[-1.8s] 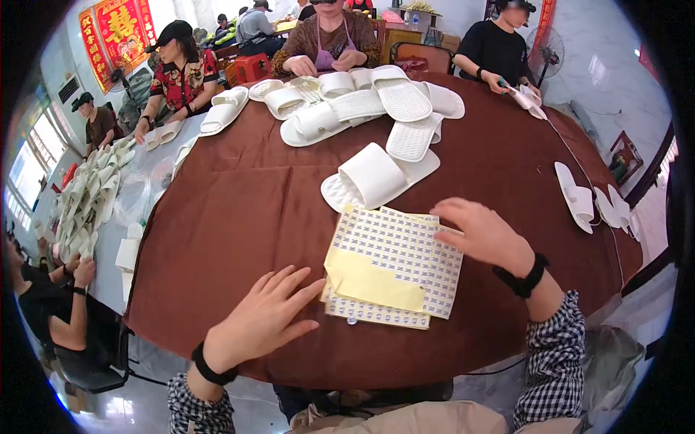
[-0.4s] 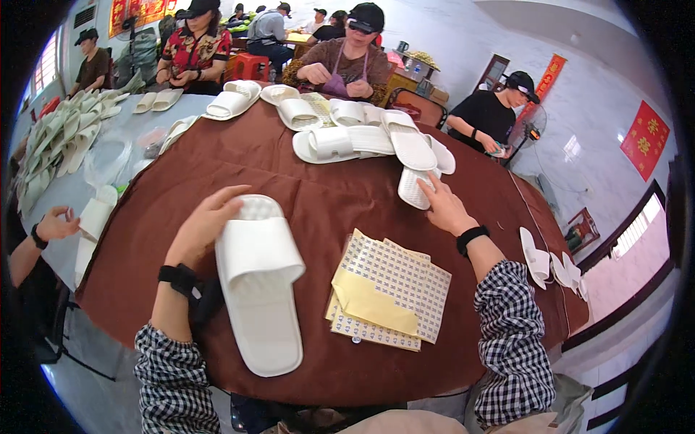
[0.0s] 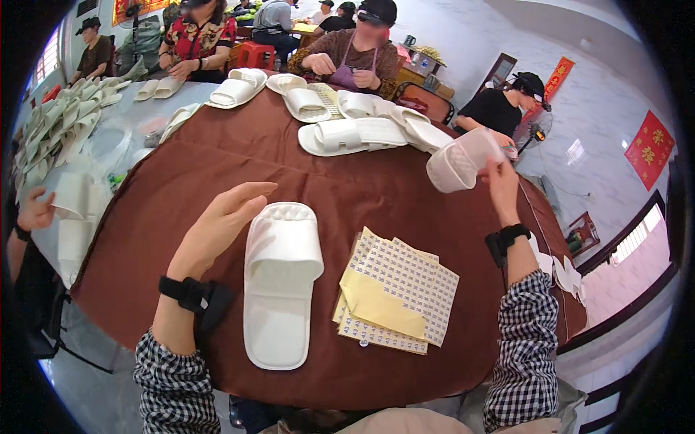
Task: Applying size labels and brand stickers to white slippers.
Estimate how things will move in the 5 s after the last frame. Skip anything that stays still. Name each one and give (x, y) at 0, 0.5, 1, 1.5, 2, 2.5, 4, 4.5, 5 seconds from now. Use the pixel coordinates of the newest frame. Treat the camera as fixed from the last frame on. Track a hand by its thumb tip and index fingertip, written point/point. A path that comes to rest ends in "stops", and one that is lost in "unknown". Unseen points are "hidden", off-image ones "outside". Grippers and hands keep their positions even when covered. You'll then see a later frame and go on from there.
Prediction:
white slide slipper: (467, 161) (385, 194) (333, 192) (300, 218) (320, 307) (275, 277) stops
left hand: (264, 199)/(272, 188) (285, 210)/(292, 179) (233, 172)/(240, 167) (210, 162)/(226, 157) (355, 202)/(347, 212) (350, 267)/(368, 241) (274, 370)/(281, 320) (391, 386)/(398, 347) (392, 382)/(391, 343)
right hand: (488, 155)/(485, 153) (473, 203)/(458, 191) (413, 276)/(399, 231) (337, 338)/(325, 301) (384, 325)/(376, 295) (380, 316)/(372, 297) (414, 290)/(418, 261) (413, 292)/(413, 270) (401, 288)/(407, 269)

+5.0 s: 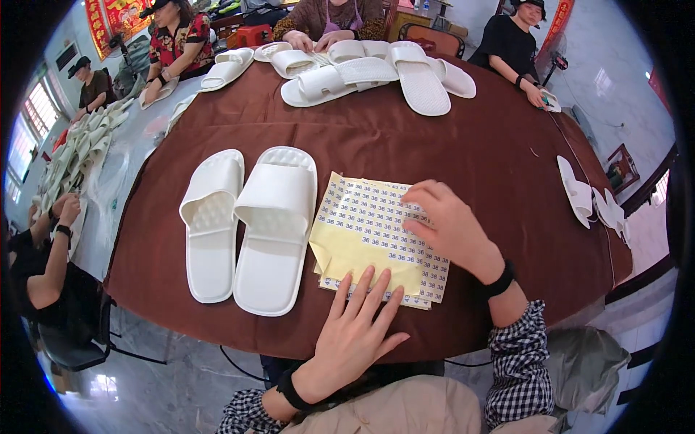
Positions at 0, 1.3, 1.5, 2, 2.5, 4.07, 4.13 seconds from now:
yellow sheet of size 36 stickers: (380, 237) (358, 220) (356, 220) (337, 231) (338, 237) (377, 246) (377, 246)
left hand: (404, 336)/(399, 290) (380, 284)/(382, 263) (373, 278)/(378, 259) (361, 280)/(357, 254) (363, 280)/(359, 259) (294, 328)/(298, 295) (273, 310)/(273, 277)
right hand: (406, 225)/(410, 203) (422, 209)/(420, 194) (411, 221)/(413, 189) (382, 271)/(375, 254) (381, 278)/(387, 266) (405, 269)/(408, 262) (403, 271)/(406, 263)

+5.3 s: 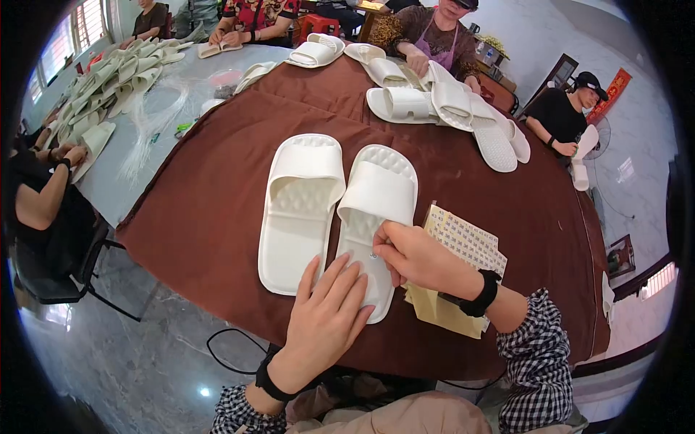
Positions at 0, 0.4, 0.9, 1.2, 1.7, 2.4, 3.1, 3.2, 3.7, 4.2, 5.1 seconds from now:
white slide slipper: (301, 213) (301, 213) (301, 213) (301, 213) (301, 213) (301, 213) (301, 213) (301, 213) (301, 213) (301, 213) (278, 181)
left hand: (366, 309)/(364, 277) (368, 304)/(366, 275) (363, 304)/(375, 272) (359, 302)/(375, 271) (361, 299)/(370, 272) (364, 299)/(371, 272) (363, 299)/(373, 274) (363, 299)/(373, 274) (361, 300)/(373, 273) (352, 304)/(370, 275) (276, 144)/(286, 140)
right hand: (377, 250)/(381, 250) (373, 247)/(379, 250) (375, 248)/(378, 248) (376, 248)/(378, 244) (374, 246)/(375, 243) (395, 272)/(381, 253) (404, 278)/(376, 256) (404, 279)/(378, 256) (400, 282)/(376, 258) (415, 218)/(410, 186) (410, 217)/(408, 175)

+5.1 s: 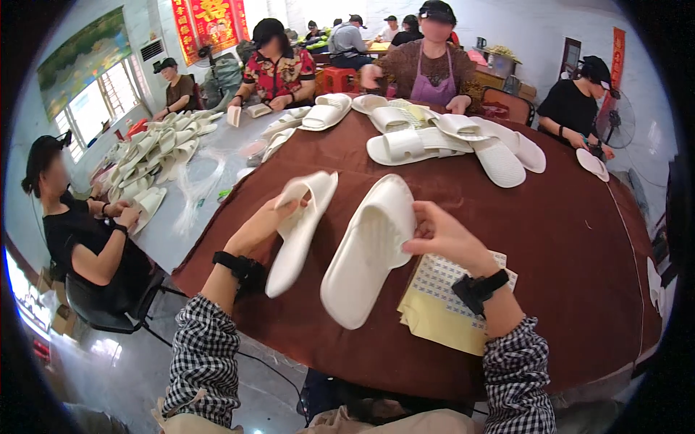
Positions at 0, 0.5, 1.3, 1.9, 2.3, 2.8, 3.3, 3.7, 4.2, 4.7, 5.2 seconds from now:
white slide slipper: (301, 231) (257, 197) (314, 248) (340, 255) (337, 255) (328, 259) (243, 216) (200, 212) (206, 204) stops
white slide slipper: (369, 250) (455, 171) (388, 198) (374, 241) (365, 246) (359, 251) (258, 194) (211, 195) stops
left hand: (291, 203)/(303, 198) (242, 190)/(286, 185) (298, 229)/(274, 207) (298, 233)/(293, 228) (295, 235)/(299, 221) (287, 236)/(287, 215) (189, 215)/(192, 207) (172, 234)/(175, 228) (243, 213)/(248, 189) (375, 240)/(386, 207) (387, 275)/(403, 252)
right hand: (402, 248)/(404, 211) (470, 182)/(432, 181) (436, 202)/(435, 201) (418, 224)/(426, 230) (398, 245)/(406, 249) (389, 254)/(391, 256) (379, 264)/(369, 249) (392, 255)/(383, 247) (456, 203)/(443, 201) (505, 183)/(493, 182) (520, 179)/(523, 176)

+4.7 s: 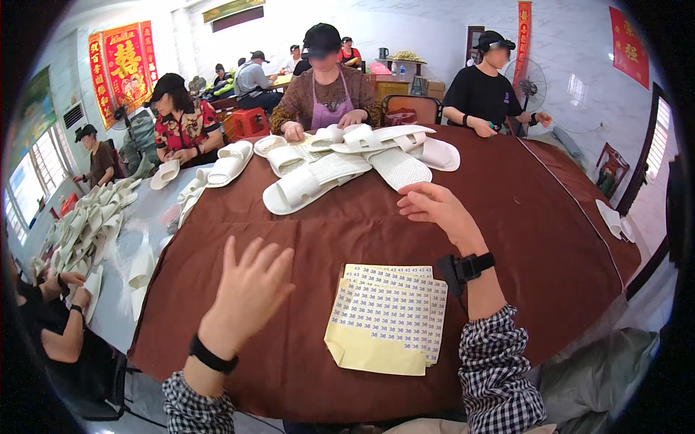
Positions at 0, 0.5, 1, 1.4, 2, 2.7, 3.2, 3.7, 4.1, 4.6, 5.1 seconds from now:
white slide slipper: (395, 165) (395, 165) (398, 168) (399, 171) (419, 179) (301, 254) (245, 251) (253, 270) (243, 293) (240, 306) (237, 308)
white slide slipper: hidden hidden hidden hidden (382, 167) (382, 167) (382, 167) (396, 172) (397, 214) (323, 280) (294, 303)
left hand: (288, 289)/(289, 254) (314, 317)/(324, 290) (320, 325)/(326, 297) (319, 326)/(328, 293) (322, 319)/(331, 293) (279, 292)/(290, 245) (243, 268)/(255, 256) (246, 288)/(228, 249) (228, 307)/(228, 271) (222, 320)/(221, 278) (218, 326)/(222, 278)
right hand: (410, 194)/(399, 195) (434, 181)/(437, 176) (408, 170)/(413, 172) (409, 174)/(410, 174) (433, 186)/(432, 183) (334, 254)/(319, 223) (386, 184)/(401, 171) (409, 191)/(417, 176) (452, 235)/(442, 202) (367, 304)/(380, 274) (304, 356)/(295, 323)

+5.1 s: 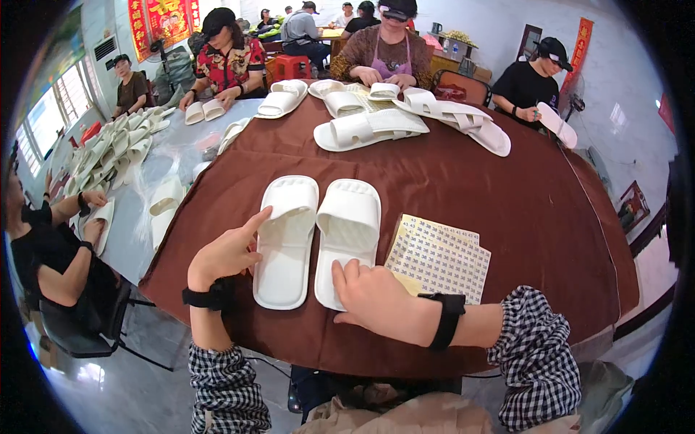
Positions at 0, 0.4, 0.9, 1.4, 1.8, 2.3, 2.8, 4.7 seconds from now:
yellow sheet of size 36 stickers: (437, 268) (437, 268) (437, 268) (437, 268) (436, 278) (449, 217) (438, 202) (417, 225)
left hand: (255, 259)/(268, 208) (277, 257)/(281, 213) (407, 318)/(428, 263) (401, 317)/(423, 262) (400, 295)/(426, 251) (406, 240)/(395, 186) (435, 258)/(433, 250) (425, 235)/(420, 228)
right hand: (345, 300)/(345, 264) (452, 244)/(448, 227) (439, 282)/(447, 244) (436, 287)/(441, 251) (435, 284)/(438, 235) (471, 231)/(464, 220) (483, 216)/(484, 197) (452, 244)/(459, 236)

